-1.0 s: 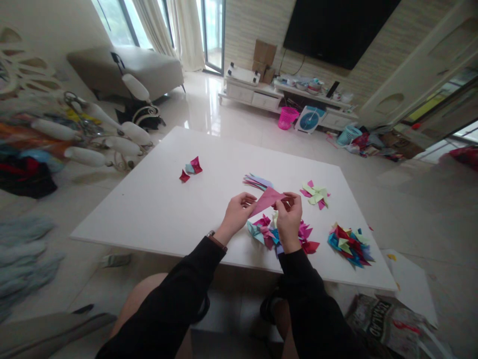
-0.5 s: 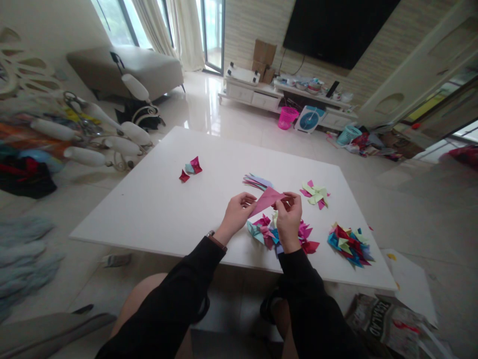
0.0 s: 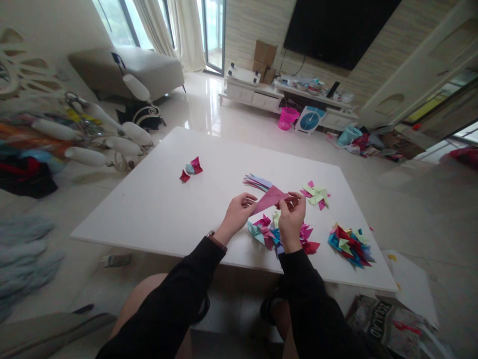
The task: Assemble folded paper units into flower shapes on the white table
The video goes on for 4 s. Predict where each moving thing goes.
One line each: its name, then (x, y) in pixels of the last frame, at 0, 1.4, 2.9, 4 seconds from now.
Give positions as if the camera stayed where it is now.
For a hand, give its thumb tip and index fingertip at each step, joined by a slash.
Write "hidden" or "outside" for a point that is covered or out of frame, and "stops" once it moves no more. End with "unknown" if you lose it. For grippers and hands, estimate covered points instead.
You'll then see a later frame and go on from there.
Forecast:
pink folded paper triangle: (271, 196) (282, 196) stops
left hand: (259, 205)/(257, 202) (259, 202)/(256, 200) (255, 198)/(256, 198) (252, 196)/(250, 196)
right hand: (282, 199)/(290, 194) (287, 201)/(296, 199) stops

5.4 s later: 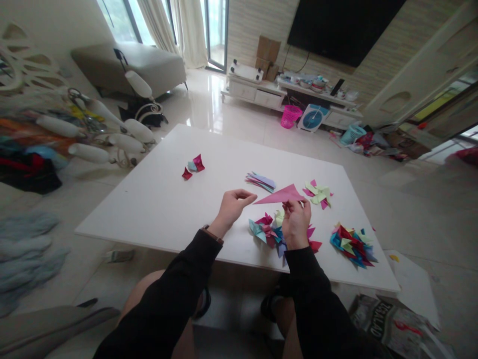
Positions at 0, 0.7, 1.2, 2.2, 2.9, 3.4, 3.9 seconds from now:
pink folded paper triangle: (286, 194) (277, 196) (275, 175) (267, 177) stops
red folded paper unit: (187, 174) (187, 174) (187, 174) (187, 174) (217, 187) (247, 202) (368, 232)
left hand: (258, 195)/(254, 198) (253, 201)/(249, 192) (235, 185)/(232, 182) (225, 182)/(229, 174) (225, 181)/(229, 175) (225, 174)/(235, 173) (247, 187)/(253, 186)
right hand: (290, 199)/(298, 199) (287, 199)/(291, 199) (282, 180)/(288, 179) (193, 187)/(188, 180) unknown

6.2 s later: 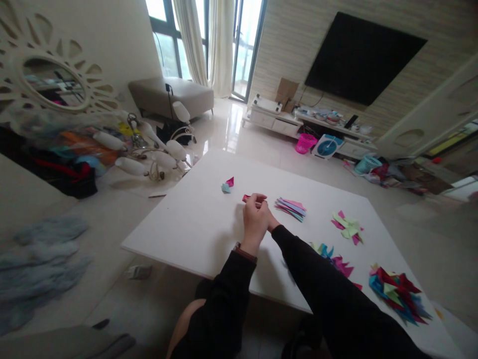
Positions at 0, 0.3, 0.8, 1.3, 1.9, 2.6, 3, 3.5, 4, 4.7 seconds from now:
red folded paper unit: (246, 198) (282, 228) (296, 229) (301, 232) (296, 228) (297, 233) stops
left hand: (264, 203)/(267, 199) (281, 223)/(285, 218) (311, 235)/(307, 228) (319, 239)/(312, 232) (314, 234)/(308, 228) (317, 240)/(313, 233) stops
right hand: (250, 207)/(247, 205) (296, 232)/(289, 228) (321, 239)/(316, 232) (323, 238)/(320, 234) (319, 236)/(315, 234) (320, 238)/(317, 237) stops

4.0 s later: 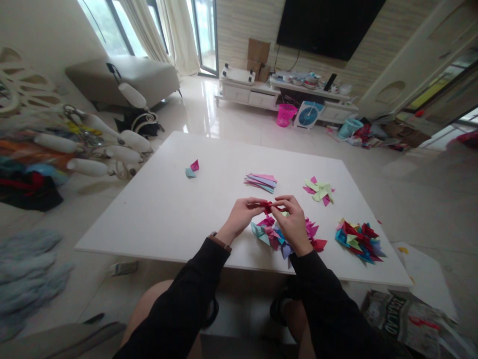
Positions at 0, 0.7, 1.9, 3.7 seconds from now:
red folded paper unit: (268, 207) (269, 208) (268, 206) (364, 228)
left hand: (268, 209)/(268, 203) (269, 210)/(268, 203) (268, 209)/(267, 203) (265, 202)/(257, 204)
right hand: (272, 207)/(270, 208) (272, 206)/(271, 207) (272, 208)/(269, 206) (371, 228)/(373, 227)

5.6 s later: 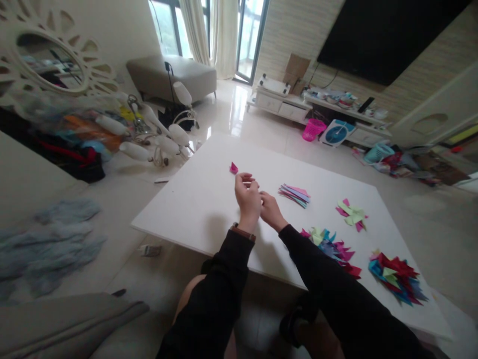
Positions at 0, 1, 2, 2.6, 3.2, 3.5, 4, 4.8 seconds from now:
left hand: (254, 184)/(252, 177) (320, 221)/(319, 222) (314, 221)/(312, 221) (312, 219)/(310, 221) (314, 215)/(310, 222) stops
right hand: (263, 206)/(255, 205) (325, 231)/(320, 221) (313, 227)/(312, 227) stops

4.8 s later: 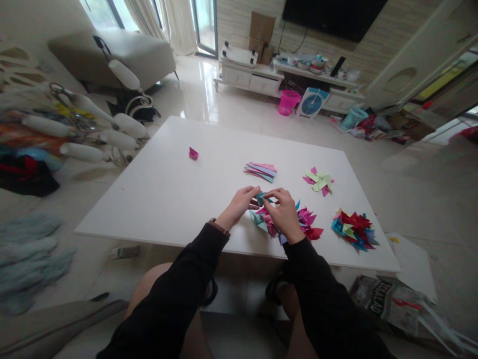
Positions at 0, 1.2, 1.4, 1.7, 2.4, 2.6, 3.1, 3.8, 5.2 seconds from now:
light teal folded paper unit: (261, 198) (260, 198) (261, 199) (264, 201) (352, 216) (354, 217) (362, 215) hidden hidden
magenta folded paper unit: (193, 154) (193, 154) (193, 154) (193, 154) (193, 154) (193, 154) (193, 154) (193, 154) (205, 156)
left hand: (263, 186)/(262, 195) (263, 187)/(263, 195) (262, 187)/(262, 195) (264, 188)/(266, 197) (268, 195)/(269, 198) (268, 195)/(269, 197) (269, 196)/(269, 196) (259, 186)/(262, 195) (212, 166)/(212, 157)
right hand: (264, 199)/(262, 200) (264, 200)/(262, 200) (265, 200)/(262, 201) (270, 202)/(268, 203) (358, 217)/(356, 217) (359, 220)/(360, 220) (359, 213)/(359, 211) (301, 195)/(302, 186) (208, 170)/(206, 169)

